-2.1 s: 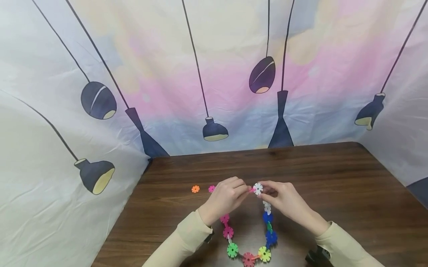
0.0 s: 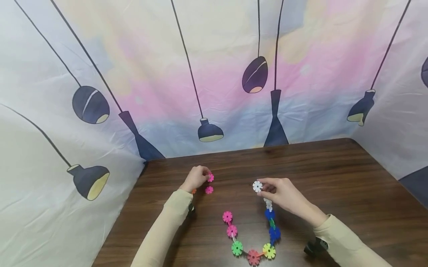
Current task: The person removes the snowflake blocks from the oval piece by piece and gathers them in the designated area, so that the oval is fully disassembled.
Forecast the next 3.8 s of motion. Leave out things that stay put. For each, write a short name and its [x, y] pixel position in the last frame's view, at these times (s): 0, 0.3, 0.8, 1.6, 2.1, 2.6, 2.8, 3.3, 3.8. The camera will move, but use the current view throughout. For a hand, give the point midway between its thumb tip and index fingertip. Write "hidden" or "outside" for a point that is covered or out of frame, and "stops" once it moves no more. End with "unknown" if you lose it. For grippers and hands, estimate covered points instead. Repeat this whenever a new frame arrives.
multicolored snowflake block chain: [253, 257] [255, 258] [255, 259] [261, 257] [261, 256] [262, 256] [262, 256] [262, 254] [262, 252]
left hand: [205, 176] [204, 176] [202, 177] [203, 172] [224, 168] [249, 185] [251, 186] [249, 184] [248, 182]

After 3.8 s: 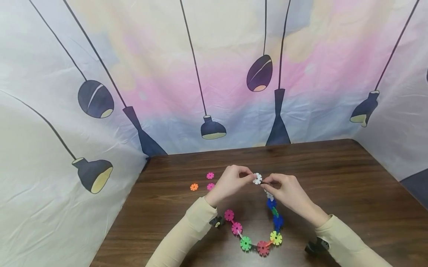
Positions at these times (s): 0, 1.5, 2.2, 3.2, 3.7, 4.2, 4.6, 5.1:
multicolored snowflake block chain: [263, 248] [261, 249] [263, 240] [262, 242] stops
white snowflake block: [257, 179] [254, 178] [225, 163] [219, 179] [221, 179] [221, 179] [220, 178] [219, 176]
left hand: [251, 179] [251, 182] [222, 167] [213, 180] [215, 181] [216, 180] [234, 174] [248, 184]

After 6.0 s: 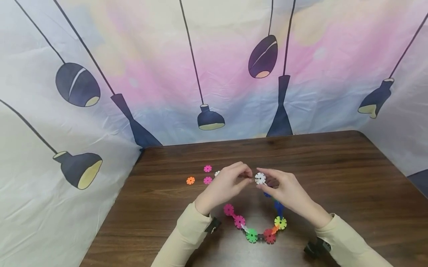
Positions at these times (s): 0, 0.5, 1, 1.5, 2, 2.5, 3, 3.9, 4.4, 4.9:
dark brown snowflake block: [253, 178] [252, 178] [251, 179] [251, 180] [250, 179] [247, 176] [225, 162] [197, 171] [198, 175] [198, 177]
left hand: [247, 182] [248, 183] [247, 184] [247, 185] [245, 182] [242, 178] [220, 164] [192, 170] [192, 174] [195, 170]

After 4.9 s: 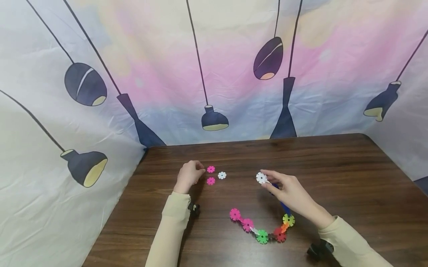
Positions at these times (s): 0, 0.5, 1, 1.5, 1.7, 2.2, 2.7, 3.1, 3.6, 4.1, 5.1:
white snowflake block: [261, 178] [260, 180] [258, 183] [258, 183] [258, 183] [258, 183] [258, 184] [258, 184] [256, 181] [253, 183] [251, 184]
left hand: [199, 170] [233, 172] [249, 184] [251, 186] [251, 186] [251, 186] [250, 187] [250, 187] [249, 183] [250, 188] [249, 191]
right hand: [257, 180] [256, 182] [252, 185] [252, 185] [252, 185] [253, 185] [253, 185] [252, 186] [253, 184] [253, 191] [252, 191]

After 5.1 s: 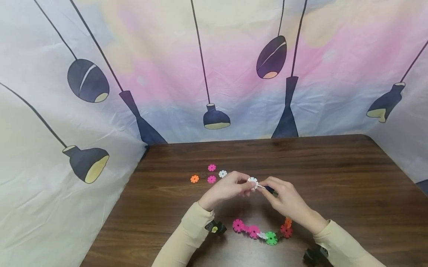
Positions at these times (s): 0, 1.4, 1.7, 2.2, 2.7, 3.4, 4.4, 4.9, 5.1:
white snowflake block: [252, 183] [213, 157] [202, 160] [198, 188] [196, 192] stops
white snowflake block: [261, 186] [261, 181] [262, 182] [258, 190] [264, 184] [254, 186] [246, 185] [245, 189] [246, 190]
left hand: [250, 190] [208, 159] [197, 161] [193, 188] [191, 190] [242, 183] [243, 189] [244, 194] [244, 195]

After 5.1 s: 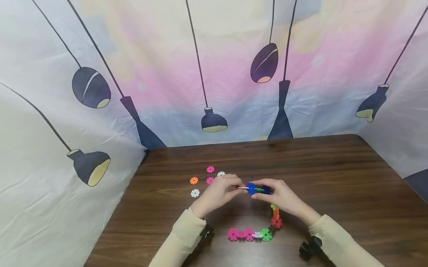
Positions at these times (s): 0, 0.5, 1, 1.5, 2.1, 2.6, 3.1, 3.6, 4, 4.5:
white snowflake block: [243, 188] [244, 191] [239, 181] [212, 178] [208, 188] [214, 188] [224, 186] stops
left hand: [241, 193] [241, 196] [237, 186] [208, 182] [203, 190] [208, 192] [218, 187] [241, 181] [249, 189] [250, 192]

